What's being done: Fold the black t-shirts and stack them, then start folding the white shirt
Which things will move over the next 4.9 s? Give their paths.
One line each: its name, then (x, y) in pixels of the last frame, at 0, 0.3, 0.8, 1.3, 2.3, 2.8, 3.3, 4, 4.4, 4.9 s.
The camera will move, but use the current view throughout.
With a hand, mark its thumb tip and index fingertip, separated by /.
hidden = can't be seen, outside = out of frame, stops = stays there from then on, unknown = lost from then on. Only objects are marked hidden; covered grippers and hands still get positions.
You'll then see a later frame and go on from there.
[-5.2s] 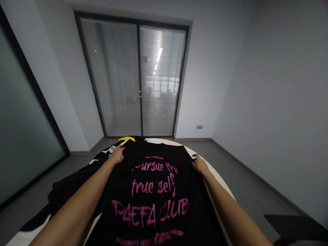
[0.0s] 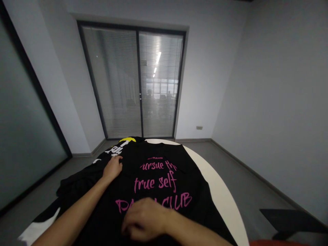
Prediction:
left hand: (121, 163)/(122, 158) (152, 179)/(155, 177) outside outside (124, 150)/(127, 147) (124, 153)/(124, 148) (120, 163)/(119, 155) (114, 174)/(115, 165) stops
right hand: (138, 214)/(132, 214) (177, 165)/(174, 163) (181, 169)/(178, 166) (183, 165)/(181, 162) (188, 158)/(186, 152) (191, 163)/(196, 168) (195, 169)/(201, 171) (169, 176)/(171, 172) (166, 185)/(166, 174) (165, 190)/(163, 177)

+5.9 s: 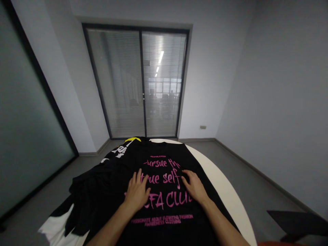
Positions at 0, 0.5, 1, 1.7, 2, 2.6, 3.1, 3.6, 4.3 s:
black t-shirt with pink lettering: (159, 187) (160, 187) (159, 186) (154, 186) stops
left hand: (148, 188)/(148, 175) (163, 190)/(161, 176) (162, 189)/(160, 175) (160, 187)/(158, 176) (160, 187)/(158, 177) (156, 182)/(158, 169) (160, 186)/(165, 178) (162, 184)/(163, 178) (159, 186)/(162, 176)
right hand: (183, 177)/(182, 172) (197, 166)/(201, 167) (194, 162)/(194, 161) (165, 174)/(168, 168) (172, 191)/(176, 186) (182, 232)/(174, 209) outside/(169, 221) outside (179, 172)/(180, 172)

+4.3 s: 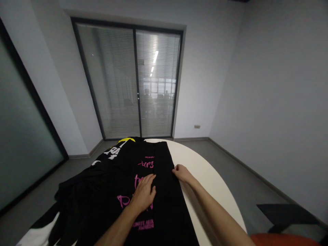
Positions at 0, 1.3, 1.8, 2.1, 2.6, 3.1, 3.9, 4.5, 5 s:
black t-shirt with pink lettering: (147, 188) (148, 184) (158, 184) (165, 185) (168, 185) (163, 184) (161, 180) (162, 178) (163, 178)
left hand: (154, 187)/(157, 176) (193, 232)/(197, 227) (211, 237)/(214, 237) unknown
right hand: (173, 171)/(174, 172) (169, 155)/(167, 151) (178, 155)/(176, 151) (186, 155)/(183, 150) (182, 155)/(181, 153) (167, 164)/(168, 158) (144, 155)/(146, 146) (153, 146)/(151, 144) (157, 144)/(160, 143)

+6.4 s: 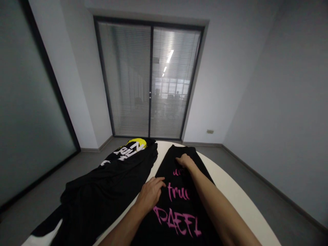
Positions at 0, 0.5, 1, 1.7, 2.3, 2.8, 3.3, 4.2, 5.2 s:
black t-shirt with pink lettering: (181, 195) (180, 194) (180, 195) (185, 197) (191, 202) (198, 212) (198, 212) (191, 205) (186, 206)
left hand: (158, 189)/(166, 188) (157, 187)/(166, 183) (150, 190)/(152, 186) (169, 220)/(169, 206) outside/(194, 240) outside outside (161, 204)/(166, 197) outside
right hand: (176, 159)/(182, 156) (173, 155)/(174, 149) (165, 160)/(167, 153) (168, 165)/(168, 158) (186, 172)/(186, 172) (189, 192)/(191, 193) (191, 191)/(192, 194) (207, 181)/(204, 174) (186, 212)/(175, 201)

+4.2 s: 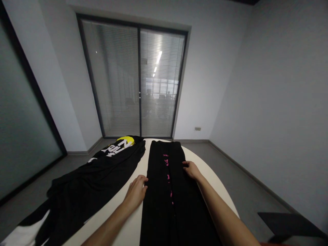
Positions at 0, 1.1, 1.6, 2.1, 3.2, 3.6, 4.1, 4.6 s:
black t-shirt with pink lettering: (170, 187) (162, 184) (161, 184) (162, 184) (163, 184) stops
left hand: (143, 187)/(148, 181) outside/(127, 239) (146, 237)/(146, 227) (150, 226)/(158, 213) outside outside outside outside
right hand: (185, 167)/(183, 163) (163, 190)/(155, 183) (162, 196)/(156, 190) (163, 210)/(157, 204) (184, 176)/(185, 175) (187, 174)/(187, 175) (186, 177)/(186, 178) (189, 174)/(188, 176)

